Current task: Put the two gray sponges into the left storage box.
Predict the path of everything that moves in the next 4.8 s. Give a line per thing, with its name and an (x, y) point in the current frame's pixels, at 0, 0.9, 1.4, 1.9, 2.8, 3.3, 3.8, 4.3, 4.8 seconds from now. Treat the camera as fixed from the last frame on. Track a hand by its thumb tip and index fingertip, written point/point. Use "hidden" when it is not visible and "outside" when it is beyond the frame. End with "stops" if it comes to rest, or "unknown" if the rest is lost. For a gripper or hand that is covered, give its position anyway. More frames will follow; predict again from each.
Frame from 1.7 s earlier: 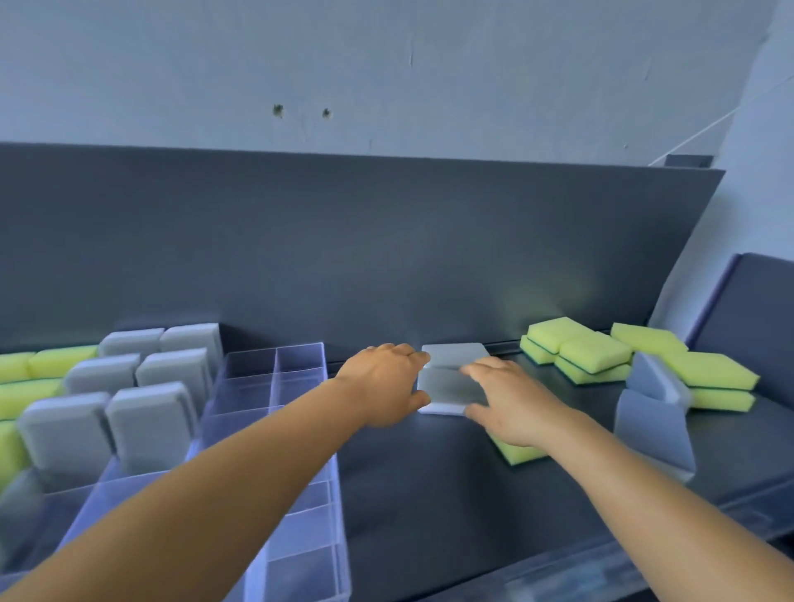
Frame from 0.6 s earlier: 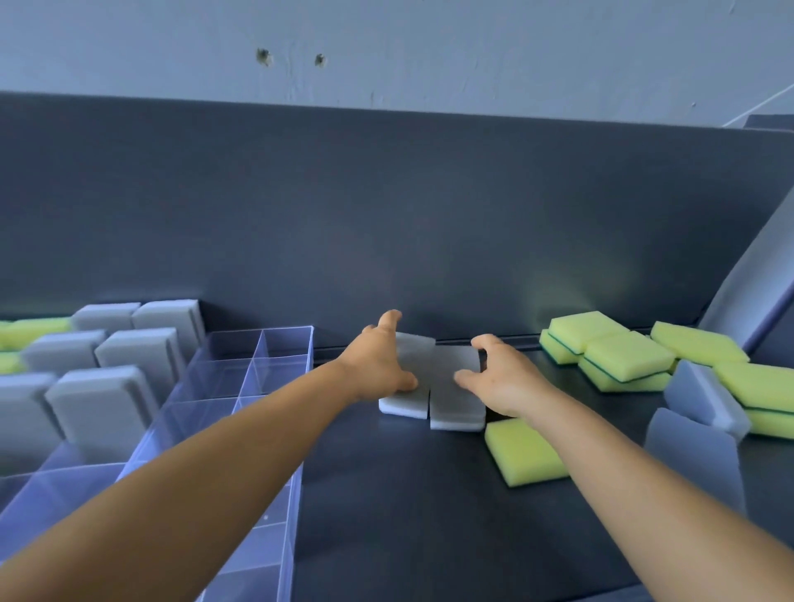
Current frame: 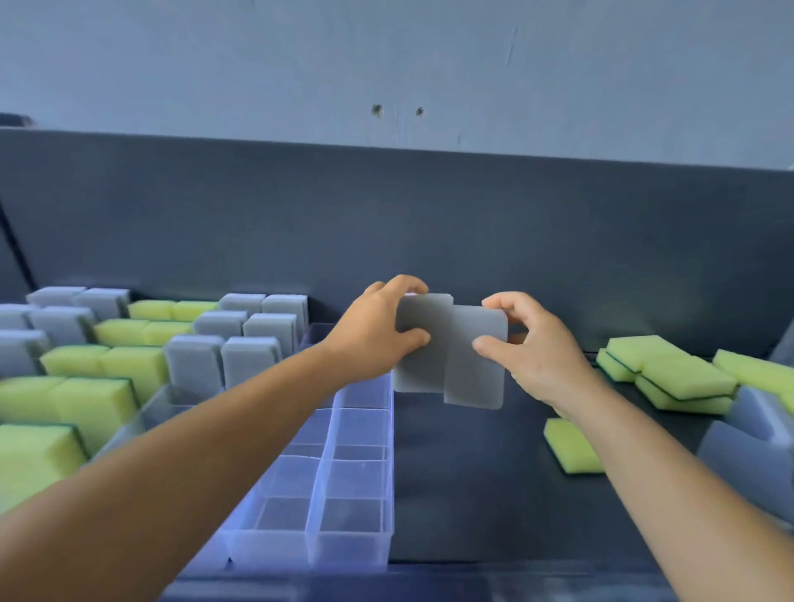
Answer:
gray sponge: (423, 343) (132, 388) (144, 396) (157, 414) (150, 407) stops
gray sponge: (475, 356) (230, 384) (226, 389) (237, 408) (240, 386) stops
gray sponge: (748, 469) (748, 469) (748, 469) (748, 469) (748, 469) (748, 469) (748, 469) (733, 437) (710, 369)
gray sponge: (762, 415) (762, 415) (762, 415) (762, 415) (762, 415) (762, 415) (762, 415) (769, 413) (731, 384)
left hand: (425, 329)/(426, 287) (138, 365)/(165, 312) (142, 379)/(168, 329) (151, 408)/(172, 361) (490, 466)/(479, 403) (689, 485)/(664, 423) (669, 446)/(632, 418) (733, 469)/(673, 410) (683, 394)/(645, 326)
right hand: (475, 340)/(481, 307) (226, 372)/(221, 325) (217, 374)/(212, 335) (217, 414)/(225, 363) (514, 465)/(537, 395) (749, 473)/(757, 424) (700, 440)/(687, 420) (743, 431)/(755, 418) (749, 406)/(755, 361)

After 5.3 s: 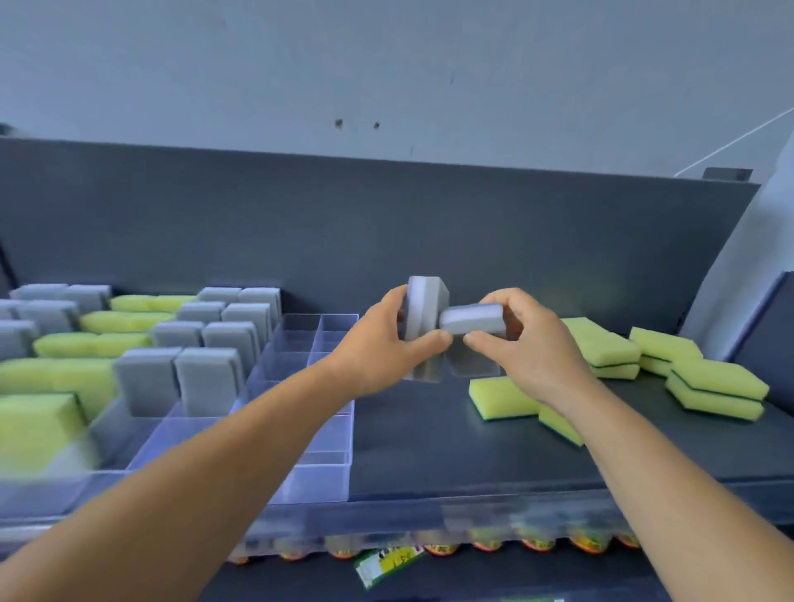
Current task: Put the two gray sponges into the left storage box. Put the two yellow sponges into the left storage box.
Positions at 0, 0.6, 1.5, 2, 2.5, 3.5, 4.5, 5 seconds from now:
gray sponge: (424, 323) (187, 356) (106, 418) (119, 434) (97, 412) (97, 412) (97, 412) hidden
gray sponge: (473, 335) (258, 362) (174, 414) (180, 427) (182, 420) (185, 406) stops
yellow sponge with green backing: (502, 397) (502, 397) (502, 397) (502, 397) (502, 397) (516, 390) (414, 339) (306, 289)
yellow sponge with green backing: (561, 423) (561, 423) (561, 423) (561, 423) (561, 423) (563, 411) (462, 329) (360, 287)
left hand: (446, 334)/(429, 290) (184, 338)/(169, 302) (82, 396)/(126, 352) (93, 418)/(113, 399) (214, 414)/(229, 348) (508, 400)/(509, 385) (421, 327)/(421, 299) (307, 277)/(310, 258)
right hand: (467, 334)/(477, 311) (263, 329)/(271, 305) (167, 389)/(173, 364) (167, 406)/(181, 374) (221, 415)/(259, 350) (567, 403)/(563, 396) (464, 319)/(459, 292) (370, 277)/(365, 257)

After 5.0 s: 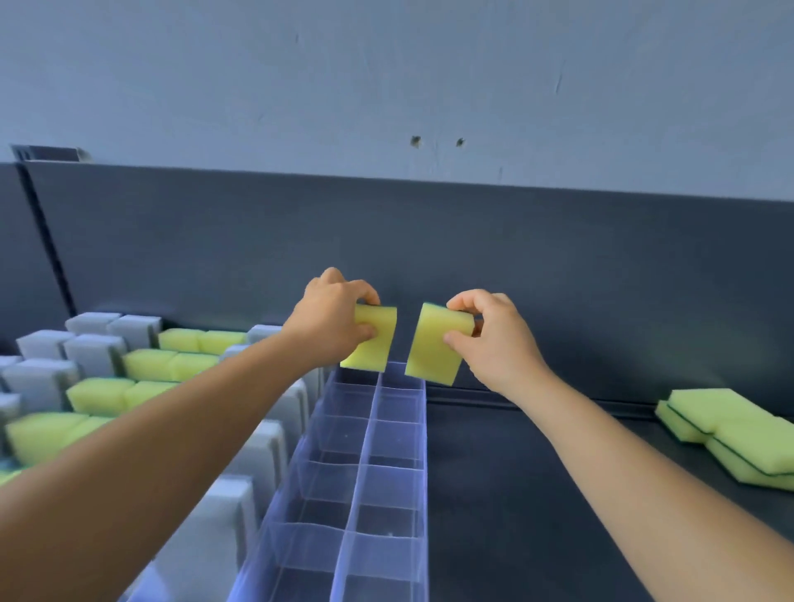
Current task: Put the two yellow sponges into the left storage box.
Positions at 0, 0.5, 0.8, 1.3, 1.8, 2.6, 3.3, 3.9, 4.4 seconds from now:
yellow sponge with green backing: (370, 338) (360, 347) (355, 351) (360, 372) (353, 354) stops
yellow sponge with green backing: (438, 344) (402, 351) (397, 359) (397, 372) (404, 364) stops
yellow sponge with green backing: (713, 407) (713, 407) (713, 407) (713, 407) (713, 407) (713, 407) (680, 419) (585, 394) (412, 361)
yellow sponge with green backing: (759, 442) (759, 442) (759, 442) (759, 442) (759, 442) (759, 442) (747, 441) (666, 400) (491, 372)
left hand: (373, 326)/(377, 301) (350, 331)/(357, 318) (340, 333)/(338, 329) (342, 345)/(357, 338) (434, 357)/(433, 335) (733, 418)/(706, 384) (707, 435)/(674, 371) (608, 384)/(592, 350) (422, 345)/(422, 314)
right hand: (451, 331)/(446, 305) (413, 340)/(407, 321) (406, 347)/(402, 332) (415, 362)/(408, 347) (454, 372)/(469, 342) (750, 424)/(750, 395) (746, 443)/(741, 391) (670, 383)/(657, 355) (499, 350)/(492, 322)

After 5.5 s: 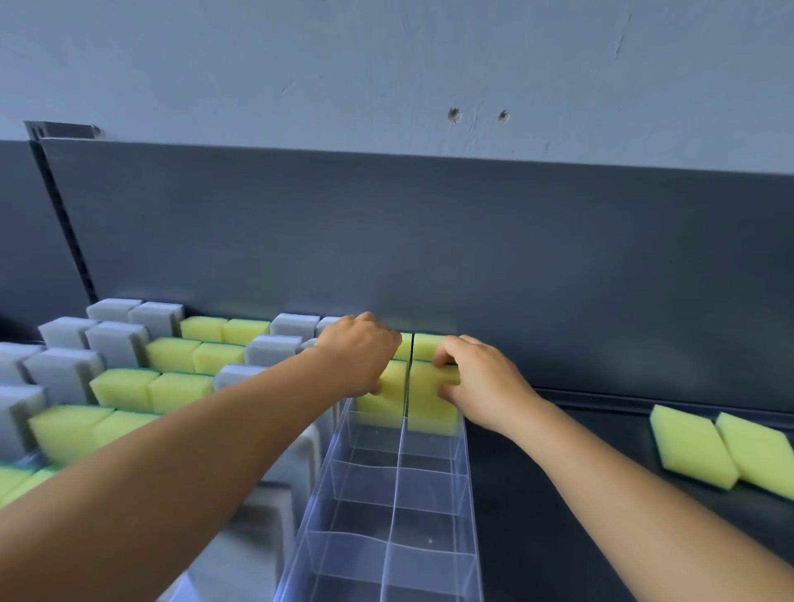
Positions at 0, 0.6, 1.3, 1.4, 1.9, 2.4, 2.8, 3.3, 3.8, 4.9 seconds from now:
yellow sponge with green backing: (692, 446) (692, 446) (692, 446) (692, 446) (709, 445) (665, 418) (522, 401) (378, 402) (374, 435) (370, 421)
yellow sponge with green backing: (759, 454) (759, 454) (759, 454) (759, 454) (755, 447) (725, 412) (587, 389) (450, 392) (432, 436) (422, 429)
left hand: (387, 379)/(389, 343) (524, 398)/(510, 344) (710, 459)/(669, 424) (704, 457)/(665, 428) (699, 448)/(661, 406) (662, 418)/(646, 354) (524, 387)/(518, 337) (385, 388)/(384, 346) (376, 428)/(373, 382) (785, 499)/(749, 420)
right hand: (438, 385)/(434, 360) (550, 396)/(554, 342) (759, 443)/(762, 407) (764, 448)/(771, 411) (759, 438)/(756, 428) (725, 409)/(719, 356) (594, 381)/(588, 330) (459, 379)/(455, 340) (434, 427)/(430, 392) outside

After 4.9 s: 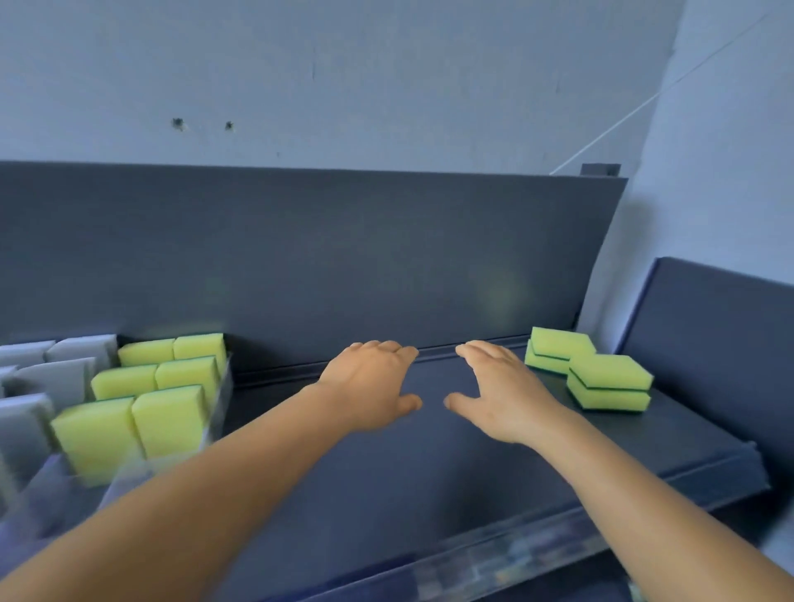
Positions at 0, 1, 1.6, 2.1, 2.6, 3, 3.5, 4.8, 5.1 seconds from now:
yellow sponge with green backing: (562, 343) (564, 342) (464, 372) (398, 374) (279, 374) (93, 424) (61, 478) (70, 483) (70, 483)
yellow sponge with green backing: (610, 371) (593, 364) (511, 364) (454, 362) (341, 360) (198, 401) (155, 450) (152, 465) (152, 465)
yellow sponge with green backing: (546, 361) hidden (439, 400) (420, 389) (401, 378) (385, 369) (385, 369) (385, 369) (398, 361)
yellow sponge with green backing: (608, 397) (608, 397) (556, 380) (380, 405) (380, 405) (380, 405) (380, 405) hidden (467, 366)
left hand: (425, 392)/(418, 346) (569, 342)/(556, 344) (466, 368)/(473, 323) (389, 363)/(400, 338) (282, 352)/(280, 322) (84, 399)/(102, 359) (50, 458)/(74, 415) (390, 386)/(383, 342) (401, 377)/(394, 348)
right hand: (441, 391)/(456, 336) (597, 360)/(597, 355) (524, 369)/(504, 326) (459, 348)/(441, 318) (344, 340)/(330, 307) (199, 378)/(187, 341) (150, 430)/(138, 398) (414, 376)/(411, 342) (451, 366)/(450, 345)

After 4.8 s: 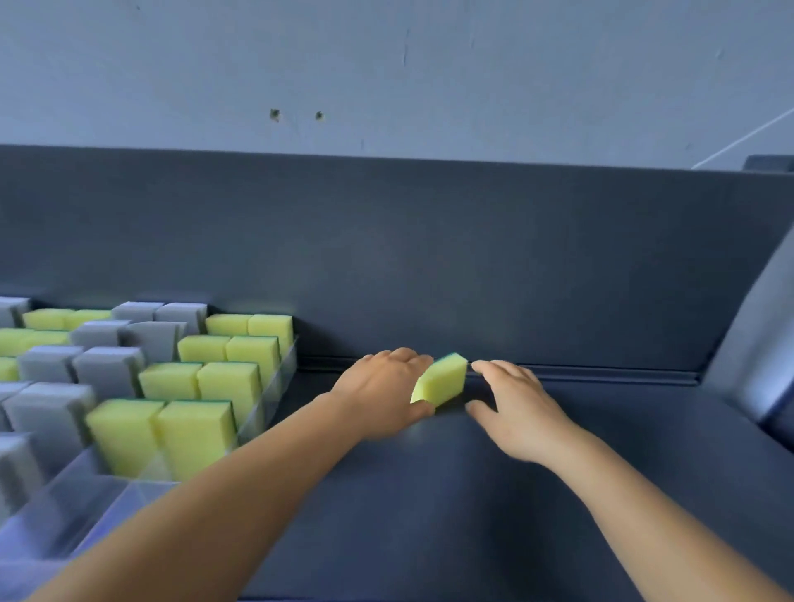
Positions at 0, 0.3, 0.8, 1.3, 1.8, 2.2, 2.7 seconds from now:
yellow sponge with green backing: (440, 380) (456, 374) (455, 395) (345, 420) (94, 456) (55, 478) (80, 510)
yellow sponge with green backing: hidden (527, 400) (513, 407) (385, 461) hidden outside outside
left hand: (436, 402)/(438, 351) (455, 393)/(454, 359) (457, 398)/(450, 340) (361, 397)/(348, 369) (73, 428)/(111, 373) (41, 454)/(83, 405) (77, 477)/(99, 429)
right hand: (466, 395)/(471, 356) (516, 391)/(521, 367) (493, 405)/(508, 358) (404, 398)/(399, 358) (167, 430)/(174, 382) (132, 456)/(138, 409) (141, 485)/(153, 445)

